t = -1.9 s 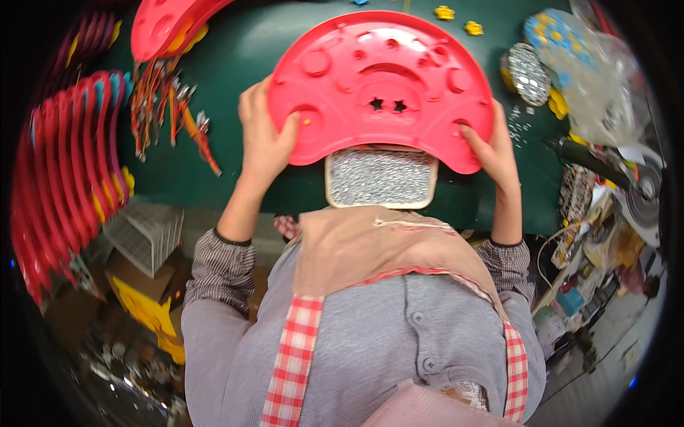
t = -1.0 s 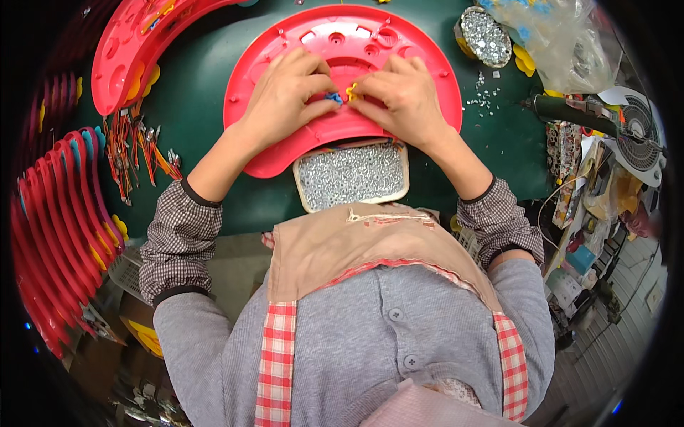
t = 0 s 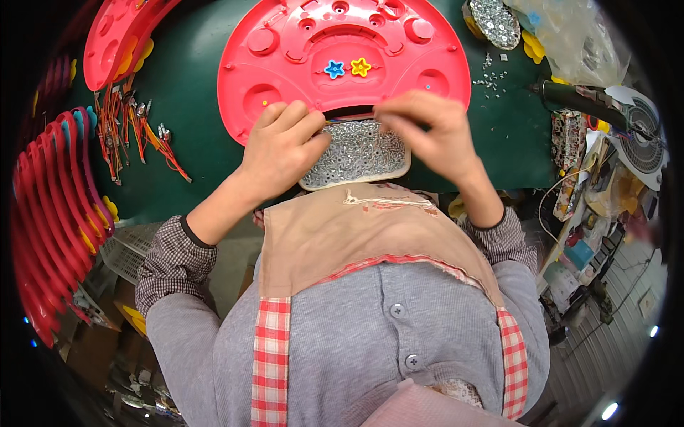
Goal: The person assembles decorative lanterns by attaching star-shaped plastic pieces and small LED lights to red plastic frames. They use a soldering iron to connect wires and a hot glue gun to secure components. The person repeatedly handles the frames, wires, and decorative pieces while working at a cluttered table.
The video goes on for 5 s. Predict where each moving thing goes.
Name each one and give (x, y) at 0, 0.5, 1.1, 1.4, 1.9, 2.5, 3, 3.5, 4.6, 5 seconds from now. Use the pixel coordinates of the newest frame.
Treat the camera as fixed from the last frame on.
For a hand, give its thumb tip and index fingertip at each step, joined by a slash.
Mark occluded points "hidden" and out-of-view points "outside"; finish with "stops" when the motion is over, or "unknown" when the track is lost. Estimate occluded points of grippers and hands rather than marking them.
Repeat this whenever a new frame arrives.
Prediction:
dark green electric screwdriver: (579, 100) (579, 100) (579, 100) (579, 100) (579, 100) (581, 103) (566, 133) (581, 152) (550, 135) (547, 114)
left hand: (316, 149)/(316, 142) (330, 145)/(330, 137) (327, 74)/(324, 68) (325, 70)/(323, 62) (324, 65)/(324, 57) (357, 65)/(348, 60) (347, 67)/(340, 61) (385, 62)/(384, 48) (394, 115)/(398, 104) (390, 114)/(396, 103)
right hand: (383, 122)/(377, 109) (374, 73)/(376, 66) (368, 63)/(369, 57) (366, 63)/(369, 58) (365, 62)/(367, 55) (567, 100)/(590, 89) (539, 107)/(555, 92) (564, 126)/(591, 110) (502, 107)/(535, 89) (500, 99)/(521, 73)

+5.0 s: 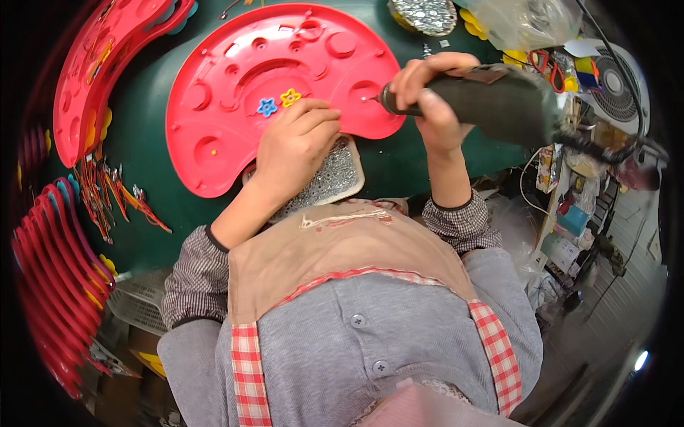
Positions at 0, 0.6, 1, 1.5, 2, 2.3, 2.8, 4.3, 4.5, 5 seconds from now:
dark green electric screwdriver: (476, 102) (532, 124) (510, 173) (354, 239) (262, 263) (257, 268) (174, 198) (429, 130) (489, 130) (538, 150)
left hand: (332, 136)/(334, 124) (339, 125)/(342, 109) (363, 130)/(355, 122) (313, 161)/(290, 154) (296, 166)/(274, 157) (291, 166)/(269, 159) (294, 203)/(281, 193) outside outside outside
right hand: (428, 98)/(446, 62) (492, 94)/(521, 67) (513, 163)/(540, 99) (423, 205)/(426, 113) (380, 221)/(352, 122) (359, 233)/(360, 121) (218, 148)/(201, 88) (426, 121)/(437, 47) (465, 130)/(486, 68) (485, 136)/(509, 89)

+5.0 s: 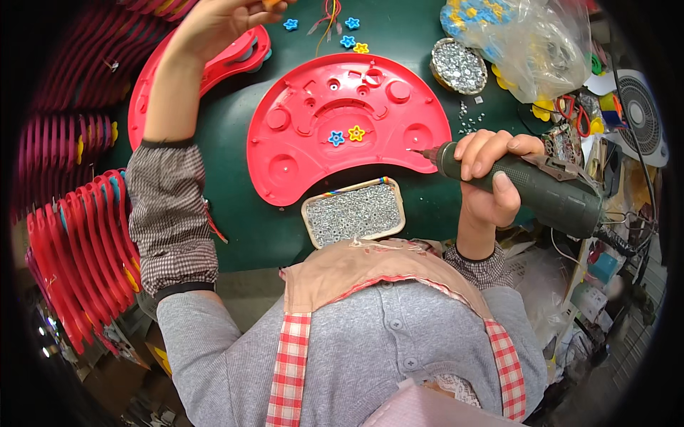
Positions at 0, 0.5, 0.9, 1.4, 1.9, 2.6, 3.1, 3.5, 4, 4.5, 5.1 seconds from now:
dark green electric screwdriver: (522, 184) (507, 182) (507, 178) (498, 178) (459, 142) (450, 205) (481, 220) (462, 207) (420, 127) (444, 157) (394, 101)
LED wire harness with orange circuit board: (276, 5) (136, 197) (80, 205) (321, 134) (360, 132) (347, 137) (347, 137) (347, 137) (346, 137) (351, 133) (351, 133)
left hand: outside (65, 176)/(61, 154) (89, 211)/(88, 199) (319, 140)/(319, 121) (359, 138)/(358, 127) (362, 174)/(366, 156) (381, 199)/(382, 189) (368, 185)/(364, 179) (331, 143)/(330, 138) (348, 163)/(348, 154) (282, 164)/(270, 175)
right hand: (496, 180)/(515, 141) (498, 181)/(512, 132) (499, 179)/(510, 130) (479, 177)/(500, 130) (418, 129)/(439, 95) (414, 205)/(425, 171) (477, 236)/(492, 188) (455, 224)/(461, 167) (371, 126)/(373, 92) (434, 155)/(434, 93) (351, 110)/(336, 76)

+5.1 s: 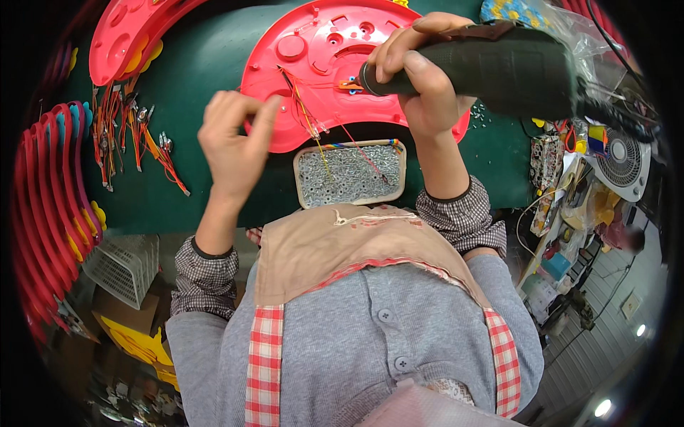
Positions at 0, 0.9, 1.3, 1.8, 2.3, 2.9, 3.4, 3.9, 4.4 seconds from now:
dark green electric screwdriver: (476, 70) (523, 145) (563, 113) (577, 145) (569, 151) (575, 170) (577, 177) (549, 114) (533, 86)
LED wire harness with orange circuit board: (348, 85) (378, 86) (362, 88) (358, 88) (369, 101) stops
left hand: (279, 104)/(260, 117) (341, 13)/outside (406, 39)/(410, 26) (399, 39)/(402, 30) (434, 90)/(441, 79) (444, 101)/(441, 88) (479, 52)/(486, 43) (477, 47)/(477, 38) (473, 44)/(471, 45)
right hand: (414, 60)/(421, 18) (487, 122)/(514, 102) (546, 82)/(558, 79) (567, 127)/(586, 111) (561, 150)/(588, 119) (570, 172)/(593, 139) (566, 163)/(591, 145) (523, 88)/(543, 62) (502, 59)/(517, 40)

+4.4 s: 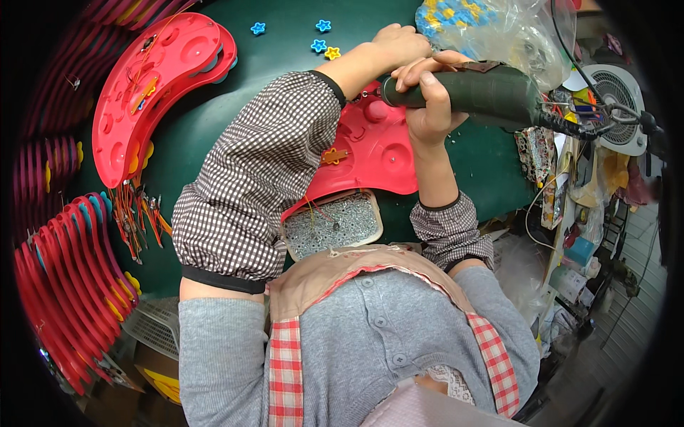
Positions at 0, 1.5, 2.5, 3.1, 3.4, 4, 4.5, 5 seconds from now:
dark green electric screwdriver: (468, 92) (470, 81) (382, 77) (503, 140) (488, 155) stops
LED wire harness with orange circuit board: (332, 157) (332, 157) (332, 157) (332, 157) (332, 157) (320, 166) stops
left hand: (421, 61)/(421, 62) (362, 112)/(356, 98) (355, 126)/(338, 104) (278, 148)/(262, 145) (289, 178)/(276, 174) (269, 173)/(268, 166) (287, 132)/(285, 127) (286, 141)/(288, 129)
right hand: (425, 79)/(435, 49) (495, 119)/(497, 62) (393, 74)/(410, 46) (494, 109)/(509, 81) (541, 152)/(590, 181) (361, 155)/(357, 147) (323, 107)/(317, 101) (334, 124)/(313, 117)

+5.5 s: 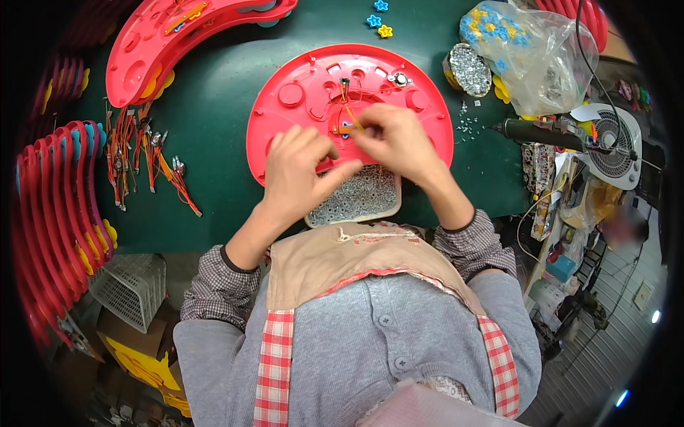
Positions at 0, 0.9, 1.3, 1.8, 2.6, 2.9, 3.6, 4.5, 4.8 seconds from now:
LED wire harness with orange circuit board: (346, 128) (358, 130) (357, 131) stops
stack of red plastic frames: (575, 17) (575, 17) (575, 17) (575, 17) (575, 17) (575, 17) outside outside outside
left hand: (350, 165)/(327, 159) (346, 170)/(332, 164) (345, 171)/(332, 165) (347, 1)/outside (397, 21)/(395, 7) outside outside unknown
right hand: (358, 134)/(361, 129) (394, 96)/(394, 87) (399, 110)/(387, 98) (371, 15)/outside (527, 200)/(520, 190) (587, 153)/(584, 140) (534, 13)/(520, 12) (529, 31)/(516, 22) outside

